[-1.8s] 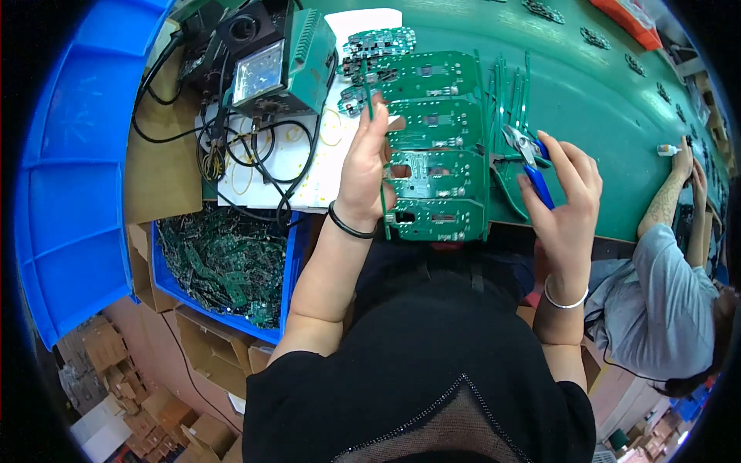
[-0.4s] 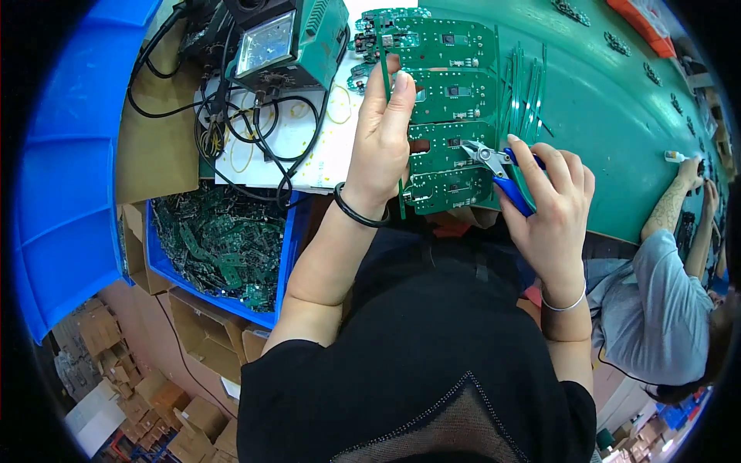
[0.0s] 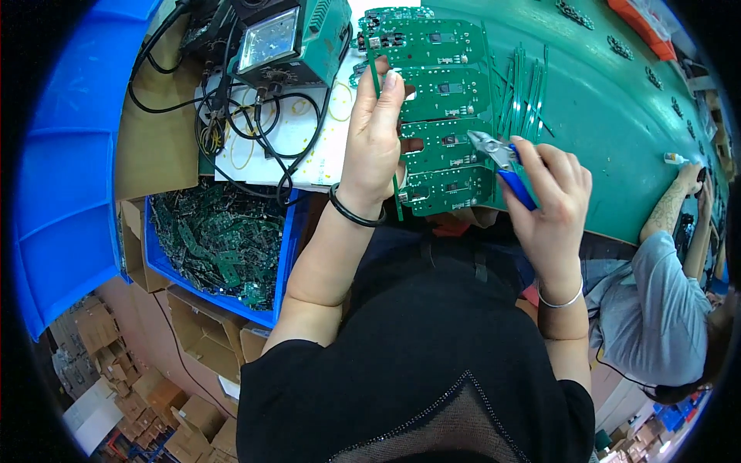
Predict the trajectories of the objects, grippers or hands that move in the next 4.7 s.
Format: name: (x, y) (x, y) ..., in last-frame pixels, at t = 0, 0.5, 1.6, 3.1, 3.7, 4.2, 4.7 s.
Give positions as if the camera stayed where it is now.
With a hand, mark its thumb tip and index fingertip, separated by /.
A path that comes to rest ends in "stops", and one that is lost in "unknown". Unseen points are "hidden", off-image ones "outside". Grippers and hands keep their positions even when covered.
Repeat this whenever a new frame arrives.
blue-handled cutters: (505, 162) (528, 142) (538, 145) (493, 192) (492, 185) (527, 170) (564, 141)
green circuit board panel: (441, 119) (446, 139) (438, 136) (446, 104) (442, 98) (432, 115) (449, 144)
left hand: (387, 75)/(399, 59) (389, 90)/(434, 80) (383, 89)/(437, 81) (387, 59)/(403, 43) (385, 54)/(396, 40) (373, 70)/(400, 57) (410, 93)/(462, 93)
right hand: (512, 184)/(520, 140) (526, 161)/(542, 126) (537, 165)/(548, 129) (509, 213)/(511, 161) (506, 206)/(510, 157) (524, 189)/(538, 152) (553, 159)/(573, 127)

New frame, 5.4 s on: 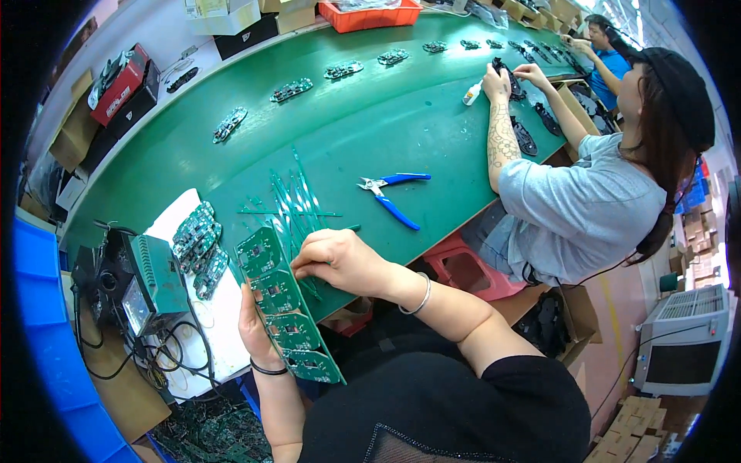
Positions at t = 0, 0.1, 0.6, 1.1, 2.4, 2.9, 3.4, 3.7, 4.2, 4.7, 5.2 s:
green-handled pliers: (323, 263) (323, 263) (323, 263) (323, 263) (323, 263) (319, 262) (354, 231) (328, 239) (327, 247) (320, 258) (320, 228)
green circuit board panel: (284, 310) (282, 315) (249, 313) (253, 302) (222, 254) (238, 270) (263, 247) (254, 259) (253, 260) (271, 259) (263, 263)
left hand: (240, 285)/(266, 264) (239, 288)/(265, 267) (213, 303)/(229, 282) (217, 295)/(229, 276) (218, 296)/(212, 284) (211, 280)/(210, 260) (230, 261)/(222, 246) (224, 270)/(223, 245) (224, 273)/(219, 246) (233, 264)/(233, 235) (228, 272)/(221, 239)
right hand: (301, 274)/(298, 267) (303, 276)/(302, 272) (349, 328)/(348, 324) (339, 290)/(330, 276) (338, 220)/(329, 157) (345, 278)/(327, 233) (369, 257)/(345, 223) (348, 253)/(332, 229) (343, 259)/(326, 237) (346, 258)/(326, 266) (335, 240)/(322, 226)

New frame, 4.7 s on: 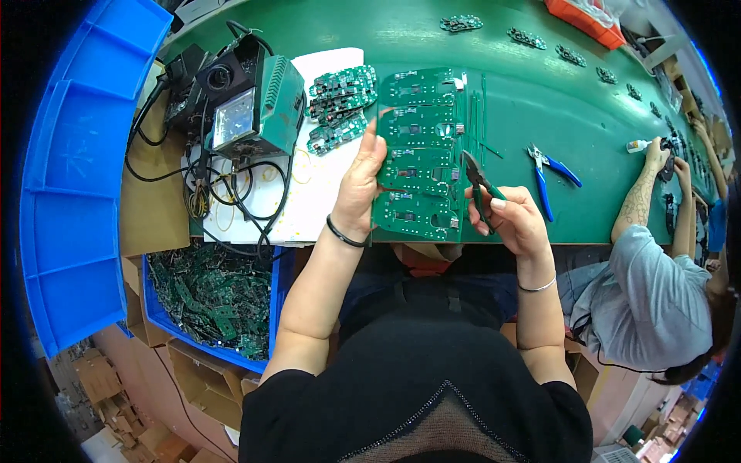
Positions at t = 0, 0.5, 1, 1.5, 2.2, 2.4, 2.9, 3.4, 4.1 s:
green-handled pliers: (479, 185) (489, 159) (500, 185) (472, 209) (507, 172) (501, 134) (506, 136) (524, 116) (413, 140)
green circuit board panel: (419, 155) (415, 154) (403, 147) (397, 138) (403, 142) (410, 154) (423, 165) (381, 130) (430, 87)
left hand: (379, 136)/(392, 111) (376, 139)/(382, 105) (363, 131)/(370, 102) (354, 122)/(359, 91) (358, 126)/(366, 93) (370, 135)/(376, 99) (381, 141)/(394, 111) (342, 120)/(349, 92) (393, 91)/(404, 70)
right hand: (496, 202)/(468, 196) (492, 179)/(481, 159) (496, 201)/(491, 177) (474, 226)/(469, 201) (503, 195)/(496, 171) (499, 154)/(491, 133) (520, 151)/(490, 148) (499, 133)/(516, 108) (422, 164)/(428, 127)

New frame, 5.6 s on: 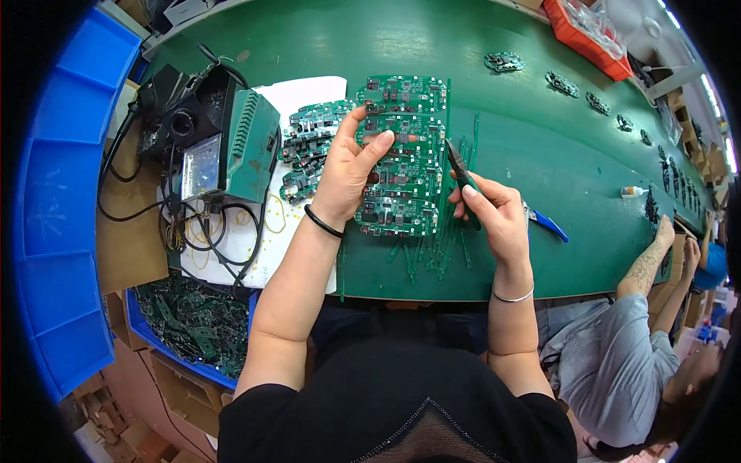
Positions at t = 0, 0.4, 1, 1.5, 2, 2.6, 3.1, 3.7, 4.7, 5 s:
green-handled pliers: (462, 176) (466, 178) (468, 208) (465, 214) (520, 207) (474, 258) (466, 264) (466, 267) (470, 275) (511, 232)
green circuit board panel: (404, 156) (410, 160) (399, 153) (409, 179) (421, 185) (398, 249) (400, 255) (401, 254) (368, 238) (404, 219)
left hand: (388, 133)/(383, 106) (394, 132)/(398, 112) (385, 128)/(387, 101) (391, 129)/(398, 108) (393, 147)/(402, 135) (383, 217)/(395, 208) (384, 219)/(397, 214) (384, 220)/(396, 213) (342, 208)/(358, 193) (391, 183)/(402, 172)
right hand: (466, 190)/(452, 176) (478, 185)/(453, 178) (468, 225)/(464, 200) (480, 226)/(453, 213) (530, 217)/(505, 202) (476, 272)/(468, 254) (471, 280)/(458, 268) (471, 281)/(457, 268) (468, 286)/(465, 273) (490, 254)/(505, 218)

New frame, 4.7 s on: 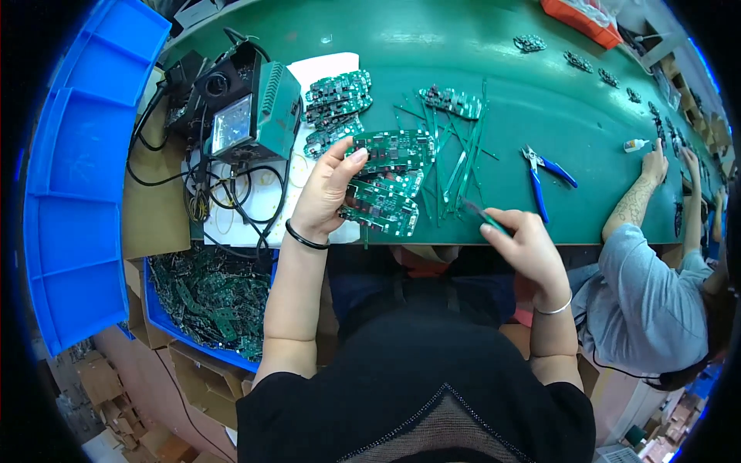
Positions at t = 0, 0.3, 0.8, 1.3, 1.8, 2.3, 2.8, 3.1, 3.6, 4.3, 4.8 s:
green-handled pliers: (489, 220) (524, 163) (514, 15) (494, 23) (519, 37) (529, 27) (477, 17) (429, 8) outside (540, 108) (512, 139)
green circuit board panel: (388, 179) (419, 156) hidden hidden hidden hidden hidden hidden hidden hidden hidden
small green circuit board: (452, 102) (452, 102) (452, 102) (452, 102) (452, 102) (452, 102) (452, 102) (452, 102) (452, 102) (443, 74) (444, 80)
small green circuit board: hidden hidden (489, 7) (490, 28) (485, 25) (485, 25) (482, 24) (513, 33) stops
small green circuit board: hidden hidden (416, 51) (396, 25) (382, 29) (392, 10) (432, 18) stops
small green circuit board: hidden hidden (409, 32) (375, 26) (366, 31) (348, 22) (324, 34) (339, 33) (353, 19) stops
left hand: (362, 150)/(376, 140) (405, 121)/(414, 117) (400, 23)/(402, 27) (358, 17)/(354, 15) (359, 26)/(346, 19) (350, 9)/(330, 16) (323, 23)/(305, 23) (346, 20)/(320, 19) (417, 32)/(402, 26) (423, 94)/(427, 64) (441, 110)/(442, 63)
right hand: (487, 229)/(483, 220) (504, 187)/(514, 153) (501, 34)/(502, 25) (490, 34)/(488, 28) (533, 55)/(520, 36) (535, 43)/(528, 26) (485, 42)/(478, 18) (428, 33)/(426, 10) (423, 9)/outside (518, 122)/(505, 94) (504, 160)/(502, 129)

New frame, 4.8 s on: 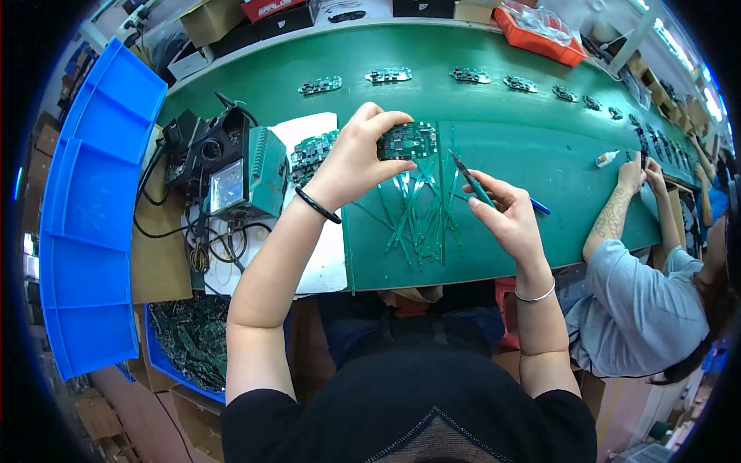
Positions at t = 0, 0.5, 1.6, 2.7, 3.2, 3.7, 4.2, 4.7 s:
green-handled pliers: (474, 183) (469, 183) (476, 201) (474, 207) stops
small green circuit board: (406, 141) (412, 148) hidden (275, 96) (275, 96) (275, 96) (275, 96) hidden
bunch of thin green board strips: (417, 214) (417, 214) (417, 214) (417, 214) (399, 189) (411, 204) (408, 202) (445, 258)
left hand: (409, 166)/(407, 123) (413, 172)/(414, 129) (262, 90)/(264, 86) (380, 196)/(358, 184) (361, 229)/(376, 223) (413, 292)/(416, 278) (411, 311)/(409, 308) (409, 312)/(419, 300)
right hand: (471, 203)/(468, 173) (473, 201)/(464, 177) (477, 225)/(478, 188) (466, 221)/(484, 193) (396, 226)/(407, 172) (416, 218)/(429, 197) (423, 225)/(429, 212) (455, 294)/(448, 280)

